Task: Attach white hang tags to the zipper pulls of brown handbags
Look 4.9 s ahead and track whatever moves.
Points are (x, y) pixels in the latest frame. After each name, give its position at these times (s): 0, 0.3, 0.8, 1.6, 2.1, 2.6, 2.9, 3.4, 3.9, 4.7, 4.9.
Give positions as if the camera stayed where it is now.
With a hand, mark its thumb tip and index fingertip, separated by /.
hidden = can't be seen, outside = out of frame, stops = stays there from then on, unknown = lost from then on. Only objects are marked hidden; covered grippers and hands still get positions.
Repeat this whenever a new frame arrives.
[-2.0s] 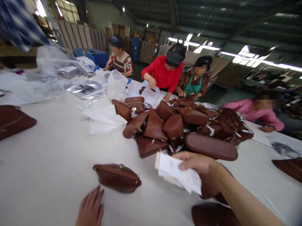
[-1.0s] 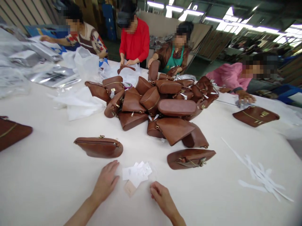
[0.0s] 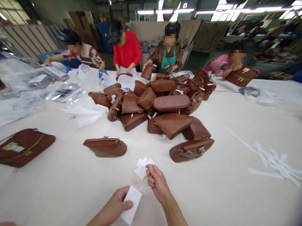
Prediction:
white hang tag with string: (131, 205) (132, 197) (130, 178) (134, 157) hidden hidden hidden (134, 156) (129, 162) (128, 165) (127, 166)
brown leather handbag with gold clasp: (106, 148) (106, 148) (106, 148) (108, 145) (109, 143) (110, 145) (110, 149) (105, 152) stops
left hand: (135, 207)/(138, 199) (136, 198)/(138, 190) (133, 178)/(134, 174) (119, 144)/(122, 143) (120, 144)/(124, 144) (123, 139)/(123, 145) (119, 160)/(125, 148) (102, 160)/(111, 162) (96, 173)/(93, 158) (102, 173)/(86, 165) (101, 172)/(89, 161)
right hand: (150, 166)/(147, 168) (141, 173)/(139, 174) (135, 157)/(131, 158) (127, 144)/(125, 146) (127, 144)/(123, 145) (123, 149)/(123, 146) (123, 155)/(121, 154) (118, 157)/(115, 162) (112, 162)/(108, 168) (105, 166)/(105, 172) (105, 167)/(104, 172)

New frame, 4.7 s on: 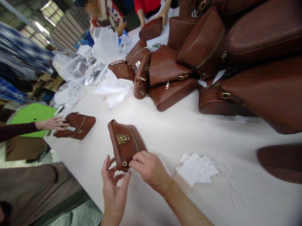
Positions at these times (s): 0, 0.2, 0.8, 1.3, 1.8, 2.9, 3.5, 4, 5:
white hang tag with string: (165, 166) (164, 167) (160, 170) (151, 174) (142, 179) hidden hidden (136, 161) (116, 178)
brown leather handbag with gold clasp: (126, 145) (127, 145) (126, 143) (121, 135) (113, 140) (112, 139) (109, 139) (104, 149) (104, 149)
left hand: (128, 170)/(109, 157) (127, 169)/(110, 154) (123, 166)/(117, 151) (119, 158)/(116, 142) (120, 162)/(119, 159) (119, 157)/(122, 155) (119, 157)/(123, 158) (112, 170)/(116, 173) (108, 178)/(112, 179)
right hand: (130, 165)/(132, 169) (130, 166)/(131, 170) (129, 166)/(126, 165) (126, 158)/(125, 147) (123, 157)/(127, 146) (124, 156)/(126, 140) (124, 155)/(125, 140) (148, 163)/(143, 150) (124, 180)/(112, 171)

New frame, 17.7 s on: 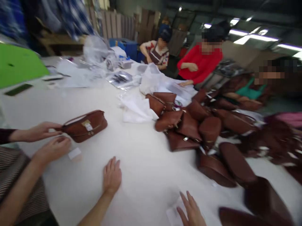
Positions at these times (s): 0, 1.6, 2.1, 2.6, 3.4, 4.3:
brown leather handbag with gold zipper: (85, 126) (85, 126) (143, 162) (127, 170) (127, 191) (125, 183)
white hang tag with string: (75, 153) (75, 153) (75, 153) (75, 153) (75, 153) (109, 190)
left hand: (118, 172)/(120, 163) (121, 166)/(134, 153) (143, 180)/(160, 186) (130, 187)/(131, 182) (136, 204)/(140, 204) (106, 207)/(113, 196)

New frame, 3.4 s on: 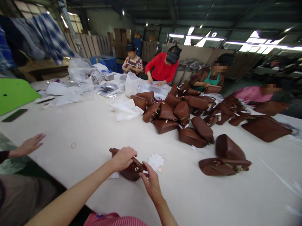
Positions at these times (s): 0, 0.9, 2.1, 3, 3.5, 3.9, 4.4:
brown leather handbag with gold zipper: (128, 165) (126, 159) (123, 160) (123, 161) (123, 161) (123, 161) (123, 158)
white hang tag with string: (115, 175) (117, 173) (120, 189) (142, 191) (146, 191) (150, 188) hidden
left hand: (133, 159)/(136, 160) (115, 176)/(118, 170) (126, 176)/(122, 179) (147, 179)/(144, 179) (150, 180)/(147, 180) (152, 179)/(150, 180) (145, 160)/(149, 154)
right hand: (142, 173)/(141, 163) (144, 160)/(142, 157) (143, 154)/(140, 151) (151, 169)/(143, 170) (157, 162)/(155, 167) (159, 158)/(155, 162) (150, 162)/(148, 165)

